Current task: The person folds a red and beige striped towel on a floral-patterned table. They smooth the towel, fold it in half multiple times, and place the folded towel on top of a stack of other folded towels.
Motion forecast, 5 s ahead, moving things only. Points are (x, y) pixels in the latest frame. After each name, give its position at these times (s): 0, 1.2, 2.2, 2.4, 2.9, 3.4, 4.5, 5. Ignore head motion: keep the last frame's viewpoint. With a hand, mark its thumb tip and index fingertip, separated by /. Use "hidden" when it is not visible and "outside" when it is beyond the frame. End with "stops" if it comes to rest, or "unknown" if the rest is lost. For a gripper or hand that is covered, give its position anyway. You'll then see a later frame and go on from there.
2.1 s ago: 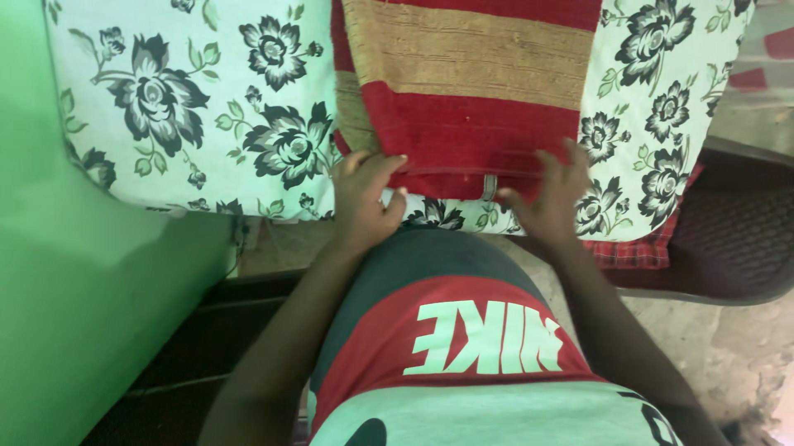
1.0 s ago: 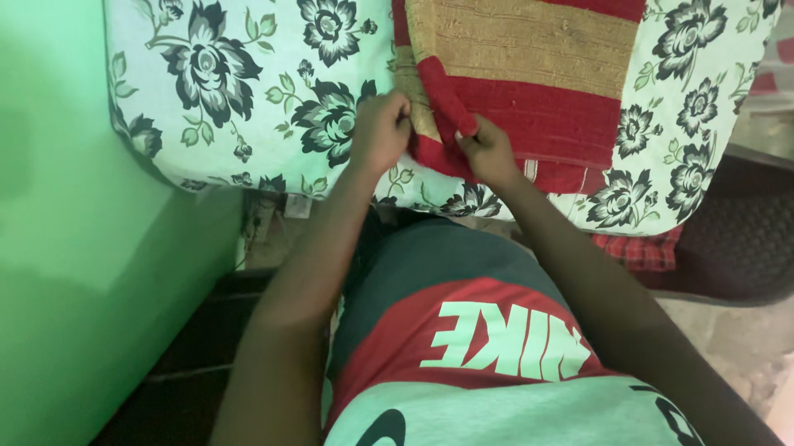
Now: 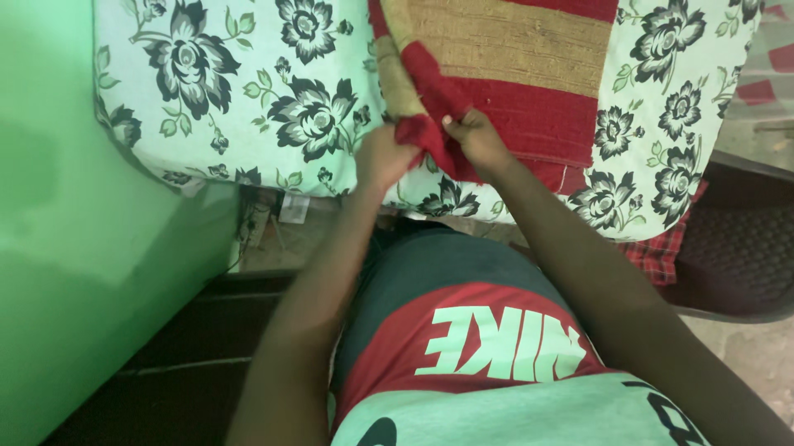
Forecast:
red and beige striped towel: (496, 72) (469, 84) (459, 82) (468, 90) (476, 98) (481, 100) (481, 94) (482, 92)
left hand: (421, 142)/(406, 131) (345, 166)/(352, 162) (369, 160)/(346, 141) (372, 159)/(347, 141) (374, 173)/(355, 158) (385, 180)/(344, 154) (368, 158)/(352, 128) (381, 108)/(367, 108)
right hand: (444, 117)/(432, 114) (398, 182)/(401, 141) (501, 152)/(452, 135) (549, 168)/(503, 142) (598, 200)/(566, 191) (559, 186)/(569, 186) (562, 190)/(581, 185) (572, 147)/(584, 151)

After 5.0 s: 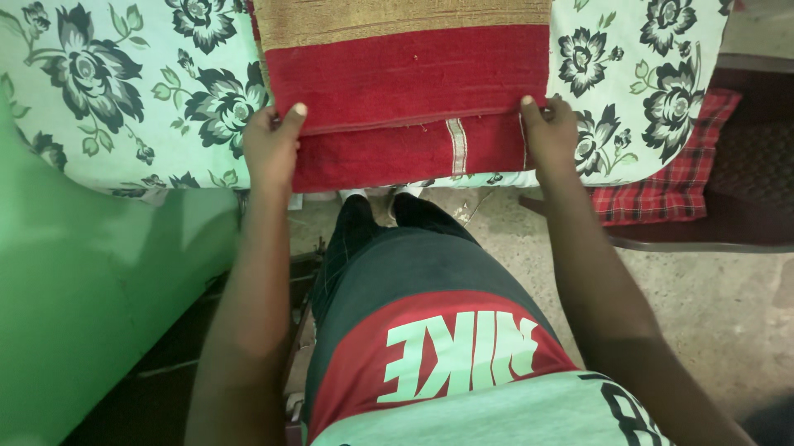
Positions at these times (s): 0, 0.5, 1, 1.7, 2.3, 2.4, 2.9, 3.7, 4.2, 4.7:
red and beige striped towel: (407, 64) (399, 59) (403, 58) (396, 51) (397, 46) (397, 45) (391, 49) (394, 46) (394, 27) (394, 39)
left hand: (300, 111)/(289, 113) (296, 103)/(292, 94) (292, 79)/(297, 80) (291, 54)/(300, 50) (292, 41)/(303, 39) (292, 39)/(306, 36) (271, 82)/(282, 77) (269, 77)/(278, 80) outside/(239, 1) (265, 132)/(269, 120)
right hand: (526, 100)/(544, 100) (534, 86)/(528, 102) (554, 67)/(546, 70) (530, 92)/(525, 103) (538, 96)/(512, 113) (538, 96)/(512, 113) (551, 80)/(528, 83) (547, 55)/(539, 55) (578, 4)/outside (566, 110)/(556, 88)

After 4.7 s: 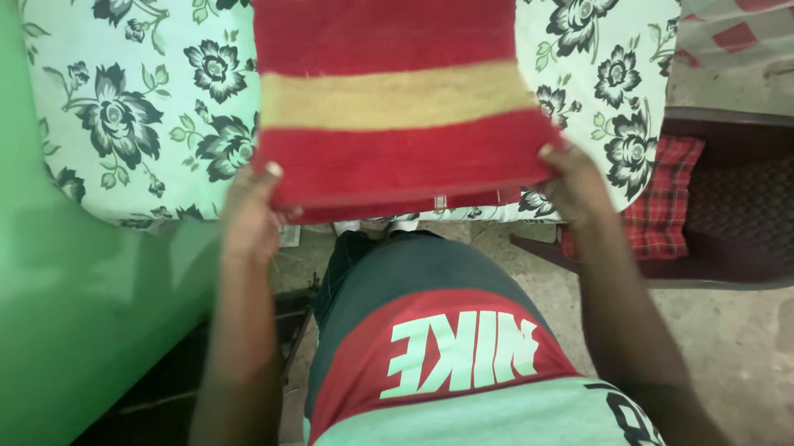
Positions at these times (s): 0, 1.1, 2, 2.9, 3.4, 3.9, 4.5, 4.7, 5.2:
red and beige striped towel: (392, 84) (387, 95) (386, 90) (381, 101) (380, 101) (400, 115) (408, 116) (415, 108) (414, 97)
left hand: (274, 162)/(277, 152) (381, 149)/(362, 106) (381, 80)/(364, 31) (338, 60)/(297, 7) (333, 50)/outside (353, 203)/(338, 160) (340, 200)/(299, 173) (343, 194)/(311, 175) (336, 181)/(329, 175)
right hand: (547, 147)/(537, 128) (403, 168)/(417, 121) (362, 91)/(376, 50) (401, 32)/outside (429, 50)/(466, 13) (396, 183)/(411, 140) (477, 179)/(515, 145) (506, 180)/(550, 156) (520, 161)/(529, 172)

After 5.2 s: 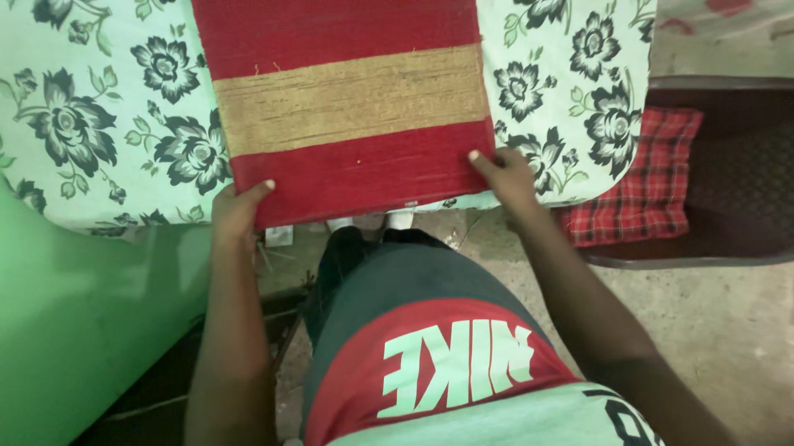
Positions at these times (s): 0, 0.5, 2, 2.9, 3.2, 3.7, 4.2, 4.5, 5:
red and beige striped towel: (350, 84) (344, 82) (348, 85) (335, 81) (334, 56) outside outside outside outside
left hand: (270, 182)/(265, 175) (269, 184)/(263, 176) (262, 202)/(267, 198) (208, 163)/(207, 141) (168, 92)/(176, 84) outside outside outside (322, 8)/outside
right hand: (473, 152)/(486, 163) (459, 164)/(490, 151) (478, 170)/(482, 180) (500, 139)/(495, 130) (526, 51)/(514, 48) outside outside outside outside

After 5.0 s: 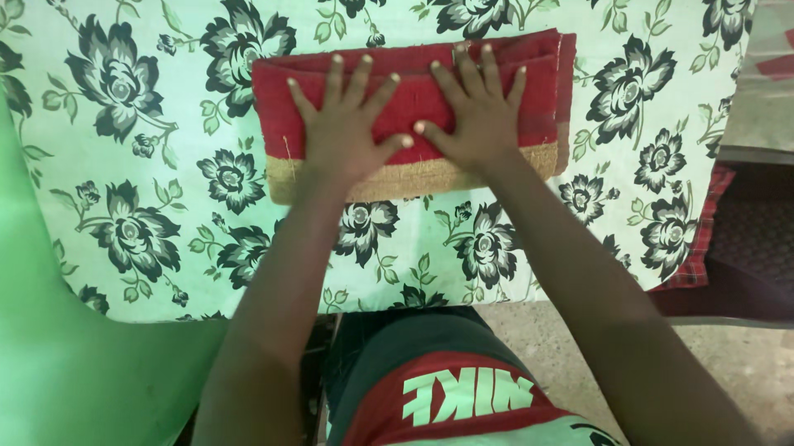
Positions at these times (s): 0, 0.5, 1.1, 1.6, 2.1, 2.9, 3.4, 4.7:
red and beige striped towel: (414, 121) (416, 130) (418, 131) (400, 130) (414, 135) (415, 139) (420, 123) (402, 138)
left hand: (409, 142)/(391, 76) (393, 128)/(352, 68) (375, 102)/(331, 65) (390, 148)/(382, 100) (385, 164)/(338, 102) (369, 141)/(295, 92) (322, 109)/(254, 98) (269, 140)/(276, 144)
right hand: (417, 129)/(438, 64) (422, 121)/(455, 58) (437, 109)/(471, 58) (389, 155)/(399, 104) (442, 149)/(475, 91) (464, 133)/(511, 76) (518, 98)/(575, 71) (536, 124)/(527, 121)

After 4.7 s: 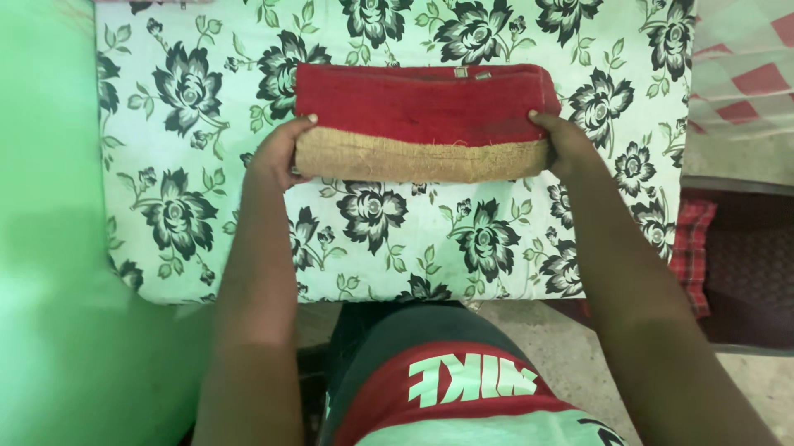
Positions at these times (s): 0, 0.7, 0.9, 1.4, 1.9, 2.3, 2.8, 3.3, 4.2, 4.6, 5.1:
red and beige striped towel: (422, 124) (412, 128) (408, 122) (374, 20) outside outside outside outside outside outside outside
left hand: (314, 118)/(317, 128) (295, 104)/(309, 117) (290, 96)/(303, 108) outside outside outside outside outside outside outside (286, 26)/outside
right hand: (534, 113)/(527, 115) (516, 115)/(510, 126) (513, 114)/(508, 123) (501, 27)/(498, 14) outside outside outside outside outside outside (355, 14)/outside

